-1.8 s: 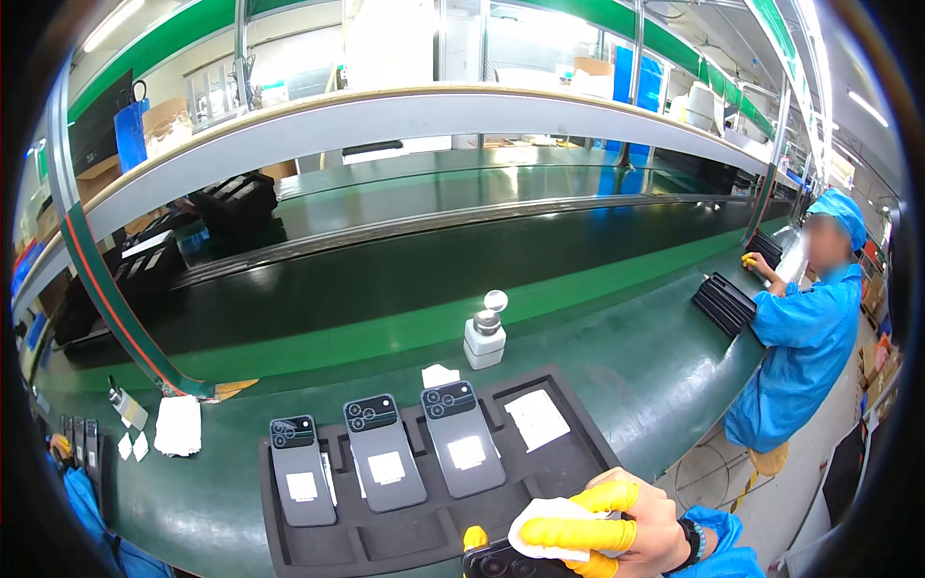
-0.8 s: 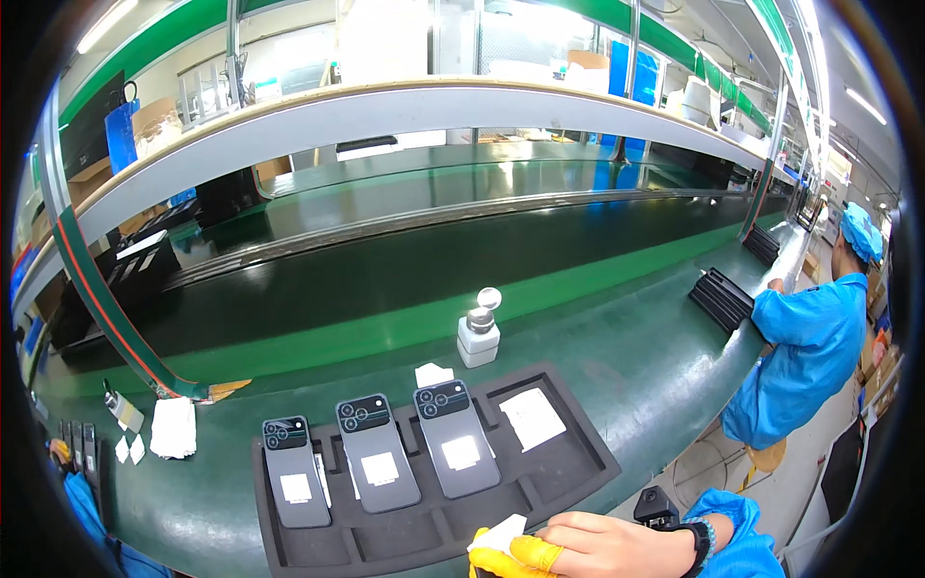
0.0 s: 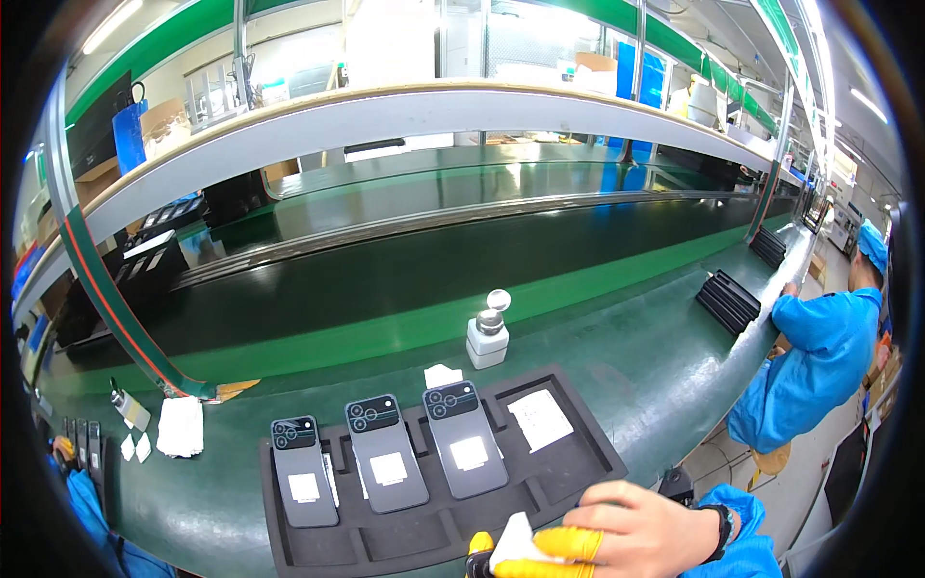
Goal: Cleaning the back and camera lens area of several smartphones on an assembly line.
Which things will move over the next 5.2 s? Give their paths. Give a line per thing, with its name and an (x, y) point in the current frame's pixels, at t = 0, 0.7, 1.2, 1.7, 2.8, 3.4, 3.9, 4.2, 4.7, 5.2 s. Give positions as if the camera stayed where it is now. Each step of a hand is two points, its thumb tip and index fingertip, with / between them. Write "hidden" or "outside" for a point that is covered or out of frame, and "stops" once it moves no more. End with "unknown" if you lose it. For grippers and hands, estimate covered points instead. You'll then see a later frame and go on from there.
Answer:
white cleaning wipe: (517, 543) (540, 528) (499, 534) (533, 511) (529, 518) (512, 532) (512, 546) (518, 544) (508, 489) (530, 481)
right hand: (582, 570)/(531, 561) (581, 552)/(541, 545) (562, 559)/(509, 552) (567, 528)/(520, 532) (572, 544)/(528, 534) (564, 559)/(517, 549) outside/(526, 563) outside/(530, 565) (546, 535)/(508, 507) (551, 512)/(532, 492)

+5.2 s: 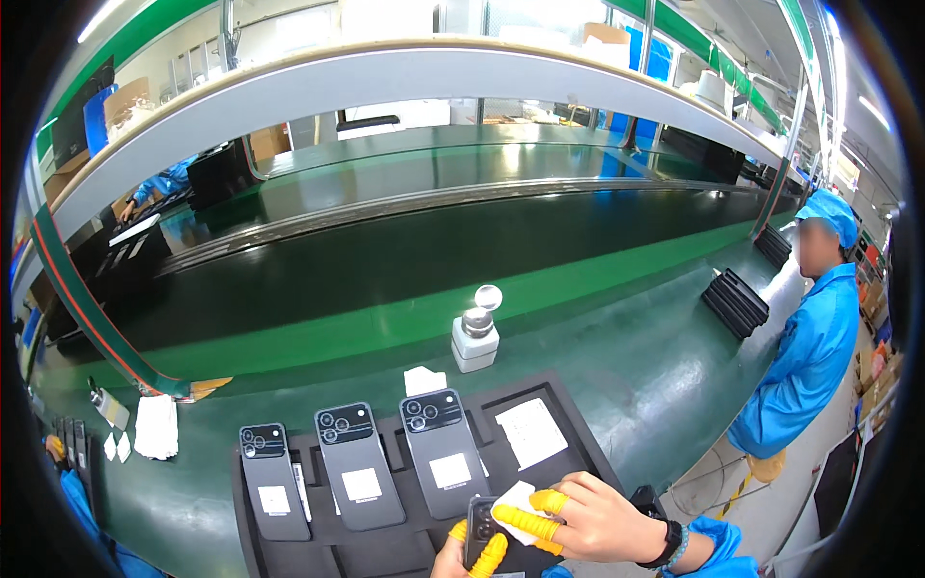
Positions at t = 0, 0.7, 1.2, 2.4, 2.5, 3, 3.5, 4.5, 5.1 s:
black smartphone: (513, 558) (510, 571) outside stops
white cleaning wipe: (520, 507) (509, 528) (495, 533) (498, 530) (513, 526) (512, 524) (505, 521) (496, 527) (511, 525)
left hand: (502, 540)/(493, 516) (498, 561)/(488, 538) (496, 569)/(481, 545) (501, 568)/(487, 542) stops
right hand: (541, 541)/(522, 521) (536, 558)/(524, 542) (529, 564)/(508, 550) (533, 561)/(505, 542) (544, 557)/(514, 540) (516, 557)/(504, 530) (519, 547)/(504, 521) (524, 563)/(507, 552) (542, 556)/(530, 545)

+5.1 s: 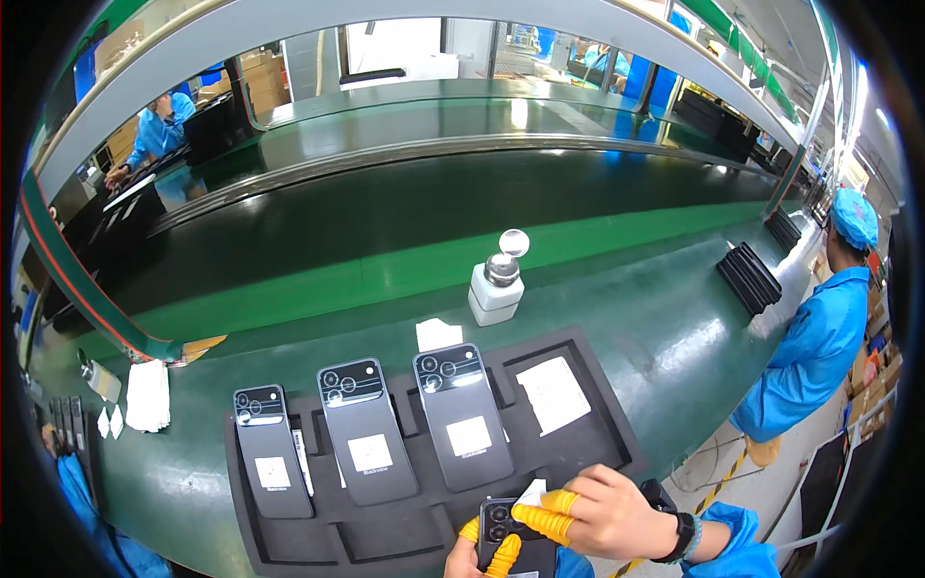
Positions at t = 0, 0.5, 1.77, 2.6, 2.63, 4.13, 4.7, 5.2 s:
white cleaning wipe: (532, 497) (521, 495) (520, 502) (514, 499) (515, 497) (518, 498) (526, 489) (537, 520)
left hand: (520, 541)/(508, 514) (518, 540)/(503, 513) (517, 545)/(504, 515) (514, 547)/(500, 512) (514, 546)/(499, 511) (519, 539)/(500, 511) (516, 540)/(499, 514) (522, 568)/(496, 536)
right hand: (563, 532)/(552, 520) (542, 528)/(522, 508) (550, 542)/(539, 528) (546, 545)/(530, 526) (543, 544)/(528, 525) (546, 541)/(529, 524) (544, 524)/(528, 506) (553, 555)/(546, 536)

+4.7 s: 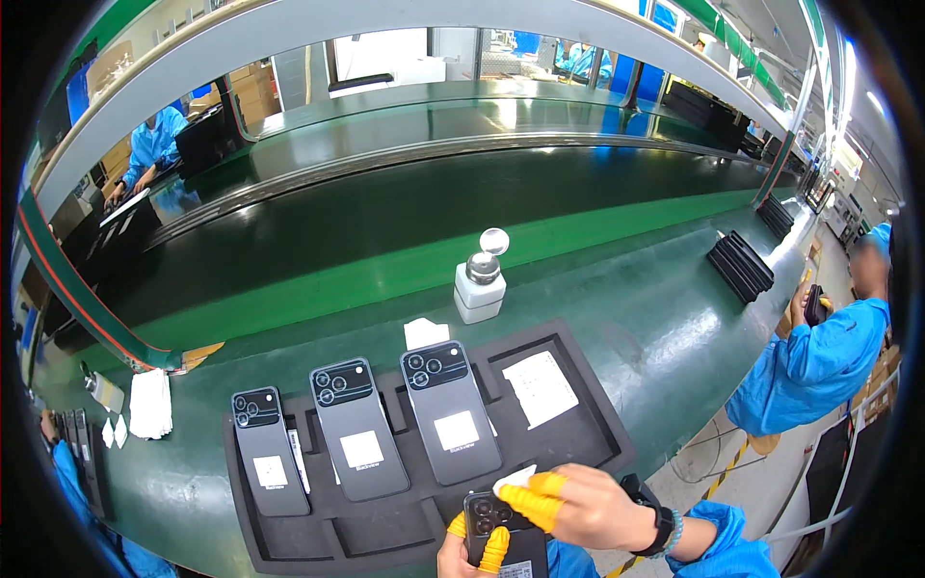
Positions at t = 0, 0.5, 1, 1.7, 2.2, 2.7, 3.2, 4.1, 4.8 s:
white cleaning wipe: (516, 481) (522, 511) (519, 516) (530, 511) (530, 508) (506, 498) (505, 491) (503, 497) (515, 478)
left hand: (508, 533)/(492, 507) (513, 560)/(488, 528) unknown
right hand: (535, 516)/(517, 498) (540, 546)/(530, 526) (538, 552)/(529, 534) (541, 541)/(538, 525) (538, 540)/(535, 525) (534, 529)/(508, 514) (521, 525)/(501, 513) (534, 552)/(514, 528) (538, 526)/(515, 496)

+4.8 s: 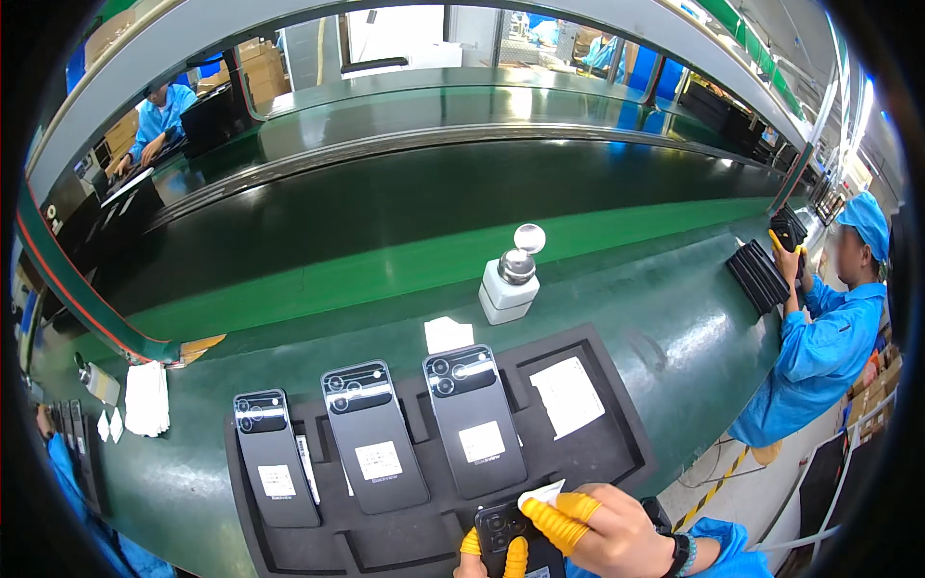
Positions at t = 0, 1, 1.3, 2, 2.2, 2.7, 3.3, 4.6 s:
white cleaning wipe: (542, 496) (525, 515) (527, 516) (521, 513) (520, 561) (490, 555) (500, 559) (498, 551)
right hand: (563, 542)/(543, 515) (549, 562)/(528, 534) (557, 559)/(532, 534) (549, 546)/(530, 529) outside/(519, 574) outside/(485, 569) outside/(496, 571) outside/(493, 562)

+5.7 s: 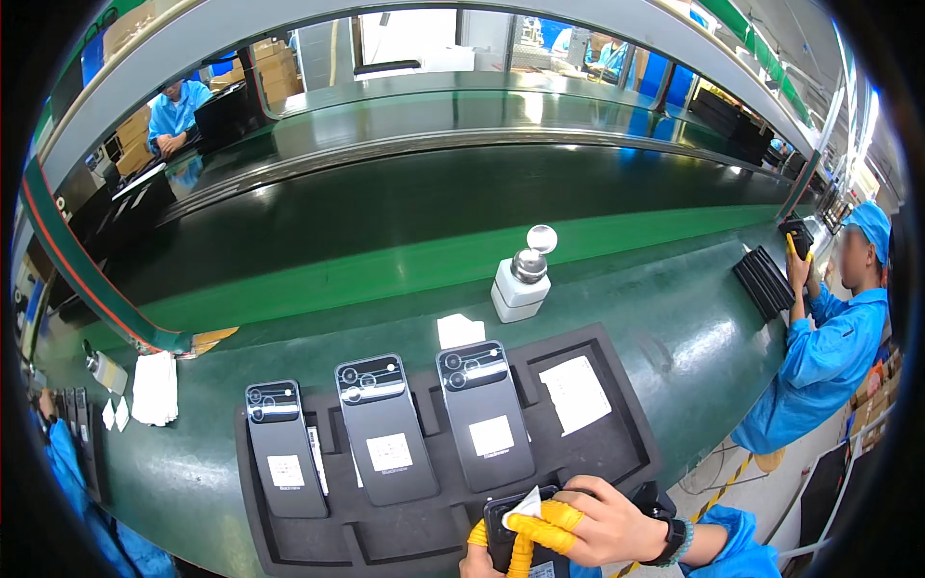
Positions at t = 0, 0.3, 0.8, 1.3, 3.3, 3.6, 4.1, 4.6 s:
white cleaning wipe: (525, 507) (539, 481) (545, 487) (524, 490) (564, 477) (559, 483) (556, 483) (551, 486)
right hand: (545, 539)/(526, 527) (565, 521)/(545, 508) (572, 511)/(541, 500) (550, 524)/(520, 509) (560, 498)/(550, 480) (556, 506)/(547, 487) (552, 506)/(543, 487) (548, 512)/(540, 490)

